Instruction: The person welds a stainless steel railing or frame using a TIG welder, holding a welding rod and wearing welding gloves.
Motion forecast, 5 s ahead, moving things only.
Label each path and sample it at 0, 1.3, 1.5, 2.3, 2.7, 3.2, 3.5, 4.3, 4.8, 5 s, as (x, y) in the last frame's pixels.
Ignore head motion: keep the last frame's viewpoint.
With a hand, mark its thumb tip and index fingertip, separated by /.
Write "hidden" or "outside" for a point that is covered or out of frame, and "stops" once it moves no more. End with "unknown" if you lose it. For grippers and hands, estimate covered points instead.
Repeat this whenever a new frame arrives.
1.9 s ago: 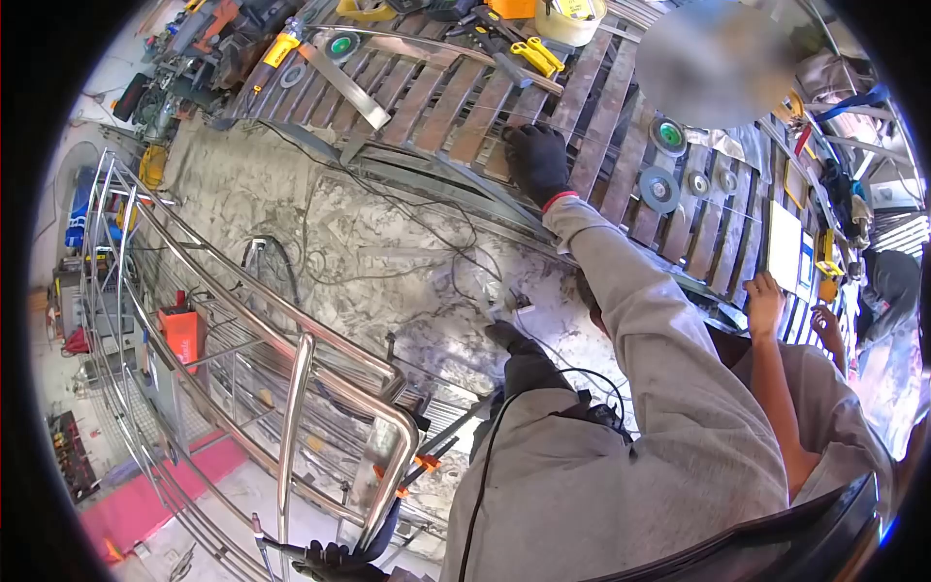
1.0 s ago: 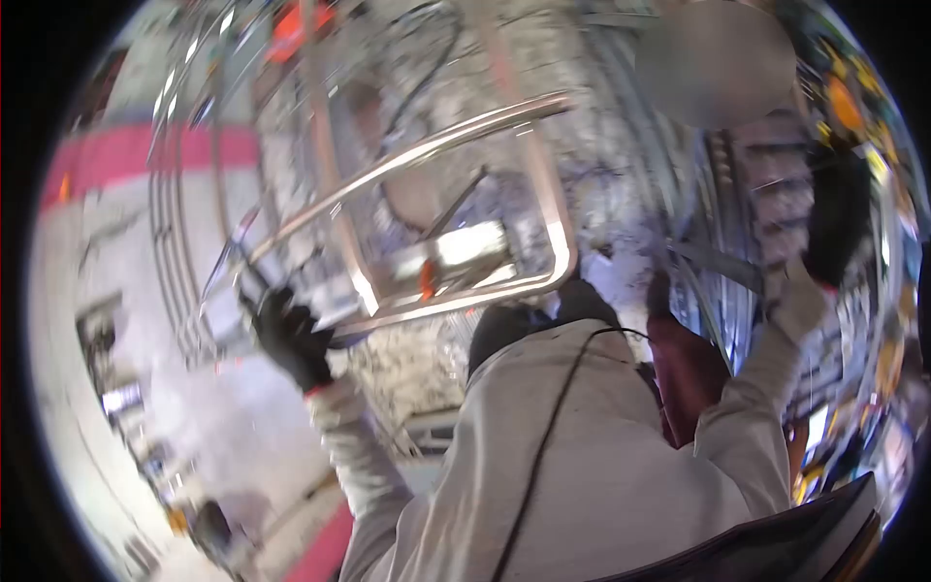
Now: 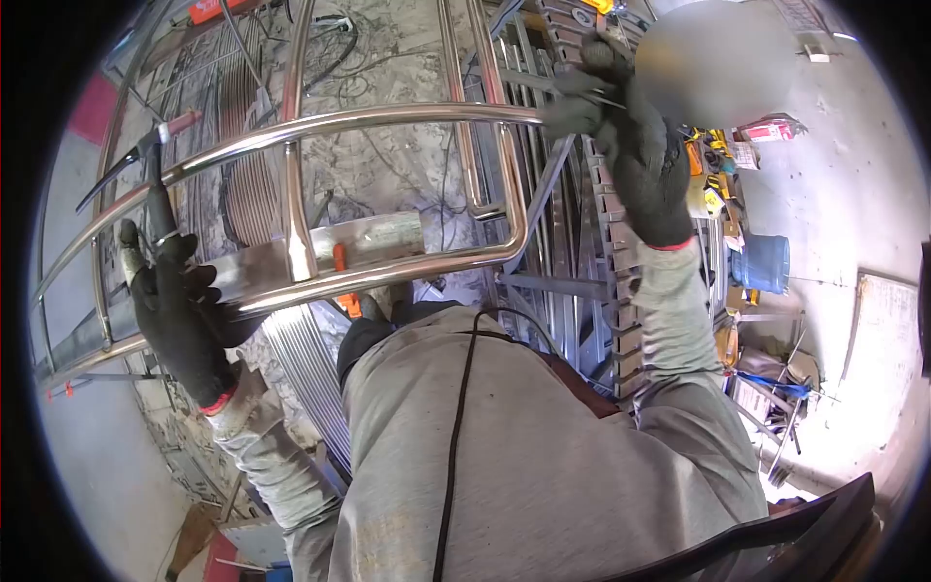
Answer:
TIG welding torch with pink nozzle: (159, 201) (233, 395) (238, 383) (213, 324) (213, 316) (207, 309) (206, 314) (213, 299) (209, 308) (207, 317)
thin metal filler rod: (605, 102) (515, 256) (517, 261) (500, 258) (506, 266) (498, 272) (497, 276) (509, 265) (506, 272) (500, 274)
left hand: (169, 248)/(146, 234) (259, 449)/(206, 439) (264, 431)/(209, 417) (206, 374)/(211, 396) (210, 381)/(203, 379) (193, 342)/(196, 348) (203, 392)/(190, 366) (200, 347)/(211, 331) (186, 347)/(201, 362) (191, 356)/(199, 360)
right hand: (640, 93)/(584, 62) (489, 275)/(442, 265) (479, 269)/(433, 262) (477, 260)/(426, 260) (476, 265)/(426, 265) (473, 284)/(425, 271) (475, 284)/(426, 270) (480, 275)/(445, 259) (469, 278)/(431, 268) (458, 280)/(415, 274)

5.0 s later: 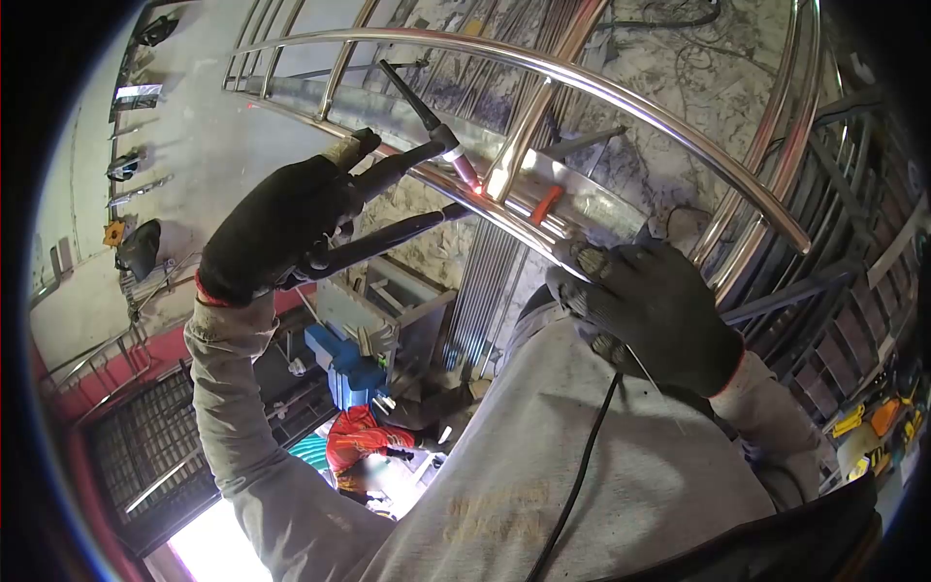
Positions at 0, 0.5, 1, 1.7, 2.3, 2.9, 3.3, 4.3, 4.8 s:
TIG welding torch with pink nozzle: (383, 173) (365, 183) (352, 204) (372, 188) (379, 176) stops
thin metal filler rod: (626, 343) (650, 360) (707, 243) (566, 322) (558, 324) (558, 323) (558, 323) (563, 326) (571, 333)
left hand: (347, 194)/(357, 195) (332, 217)/(341, 174) (322, 232)/(336, 209) (339, 215)/(353, 174) (347, 198)/(350, 209) (345, 201)/(348, 207) (343, 205)/(345, 211) (341, 206)/(345, 206) (336, 197)/(356, 169)
right hand: (593, 312)/(566, 276) (588, 317)/(571, 285) (622, 233)/(607, 203) (526, 281)/(499, 241) (512, 280)/(487, 229) (509, 270)/(485, 222) (509, 267)/(485, 221) (515, 261)/(485, 220) (531, 262)/(511, 234)

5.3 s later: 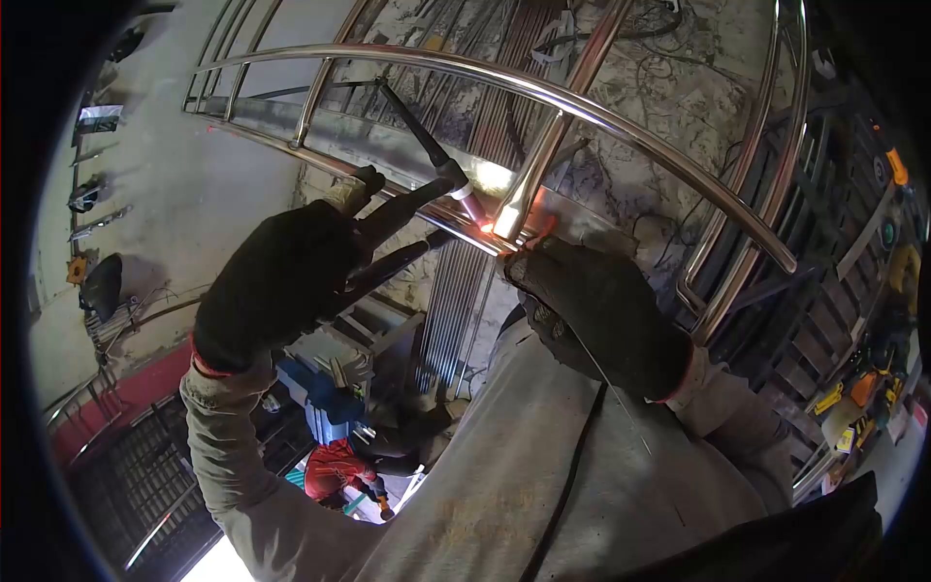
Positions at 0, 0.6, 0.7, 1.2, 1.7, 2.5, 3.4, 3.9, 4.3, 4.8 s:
TIG welding torch with pink nozzle: (390, 217) (386, 222) (386, 223) (390, 221) (388, 223) (387, 242) (394, 243) stops
thin metal filler rod: (595, 364) (591, 373) (590, 373) (591, 373) (594, 365) (627, 357) (622, 339) (626, 342) (624, 339) (629, 351)
left hand: (345, 279)/(357, 249) (354, 279)/(353, 263) (352, 275)/(353, 265) (356, 252)/(365, 244) (351, 289)/(355, 265) (366, 334)/(361, 290) (368, 325)/(370, 300) (375, 288)/(373, 283) (375, 292)/(376, 272) (372, 341)/(376, 308)
right hand: (536, 300)/(511, 264) (533, 315)/(517, 274) (533, 314)/(517, 274) (538, 300)/(509, 273) (534, 307)/(514, 276) (571, 323)/(544, 290) (578, 304)/(544, 279) (581, 300)/(550, 285) (577, 291)/(554, 266) (590, 323)/(559, 283)

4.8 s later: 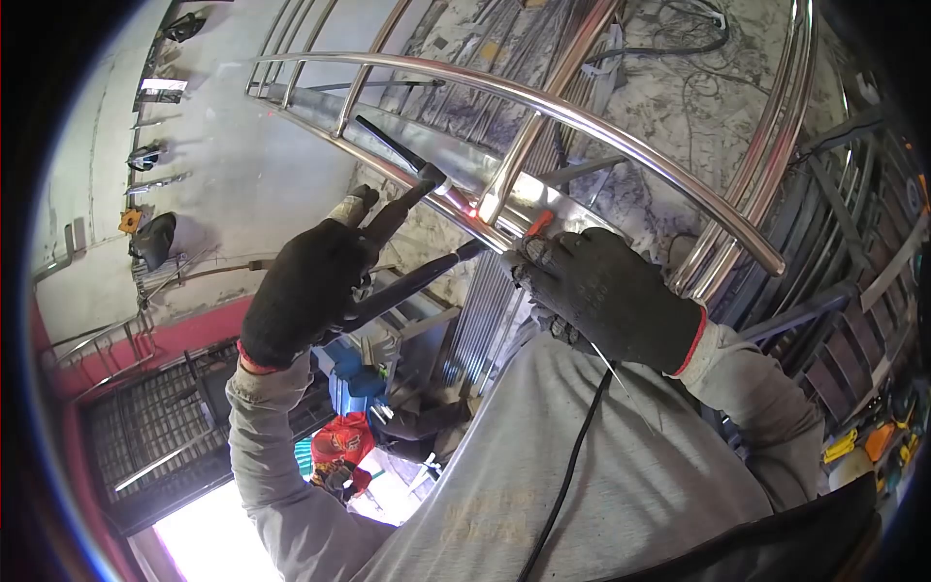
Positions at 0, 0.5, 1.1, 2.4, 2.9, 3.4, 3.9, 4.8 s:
left hand: (359, 292)/(365, 265) (363, 269)/(371, 253) (361, 271)/(370, 254) (361, 267)/(374, 233) (363, 265)/(368, 256) (368, 269)/(369, 258) (362, 263)/(369, 207) (376, 273)/(375, 267)
right hand: (549, 302)/(519, 261) (557, 297)/(524, 254) (555, 300)/(524, 251) (555, 289)/(526, 249) (555, 297)/(540, 269) (556, 297)/(526, 251) stops

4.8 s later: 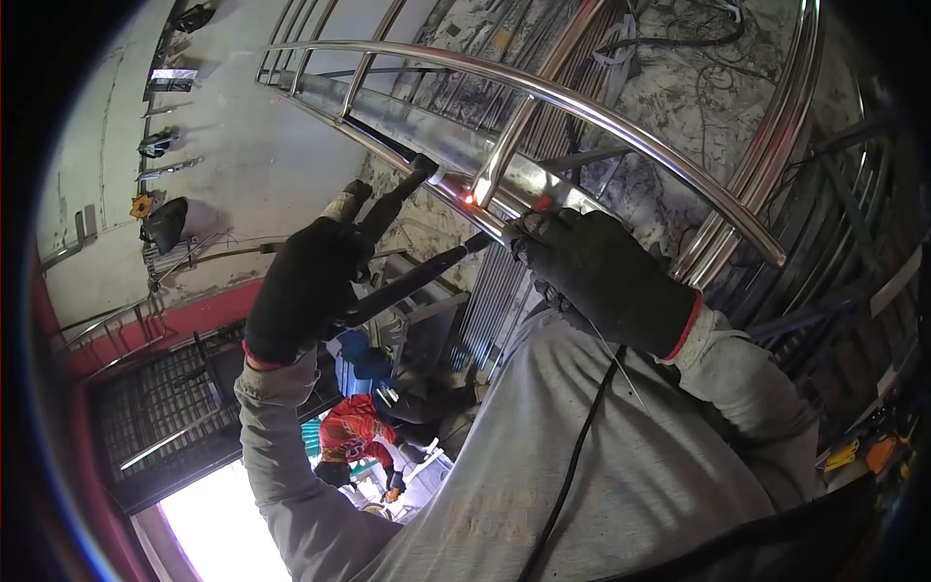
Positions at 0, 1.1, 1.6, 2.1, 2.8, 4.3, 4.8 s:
left hand: (365, 252)/(365, 247) (371, 318)/(367, 280) (369, 293)/(371, 271) (379, 291)/(381, 268) (371, 276)/(374, 271) (373, 262)/(381, 264) (378, 312)/(373, 276)
right hand: (552, 276)/(522, 232) (551, 276)/(522, 233) (551, 271)/(514, 232) (551, 270)/(526, 242) (548, 278)/(523, 231) (559, 275)/(536, 253) (557, 269)/(526, 240)

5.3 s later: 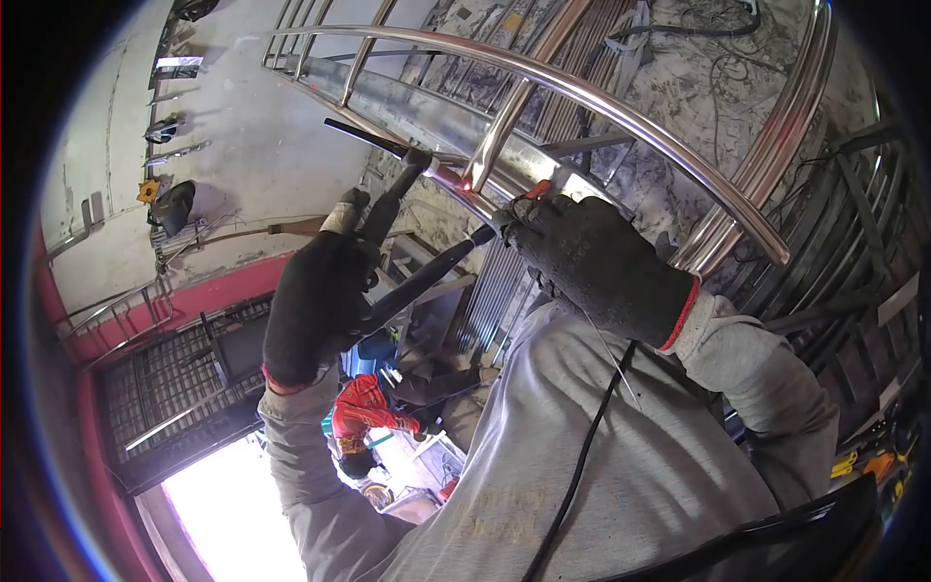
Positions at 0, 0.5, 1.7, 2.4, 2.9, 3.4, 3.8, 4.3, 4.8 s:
thin metal filler rod: (577, 303) (582, 300) (589, 286) (590, 288) (592, 289) (594, 289) (601, 289) (625, 276) (641, 321)
left hand: (367, 279)/(370, 253) (376, 286)/(374, 256) (399, 291)/(377, 269) (375, 309)/(378, 275) (372, 307)/(381, 272) (374, 267)/(377, 255) (378, 303)/(374, 279) (380, 300)/(378, 278) (368, 293)/(381, 264)
right hand: (551, 258)/(517, 223) (545, 256)/(527, 229) (543, 251)/(518, 218) (552, 256)/(531, 223) (550, 252)/(535, 227) (551, 254)/(535, 226) (553, 265)/(530, 236) (627, 301)/(640, 229) (777, 276)/(774, 260)

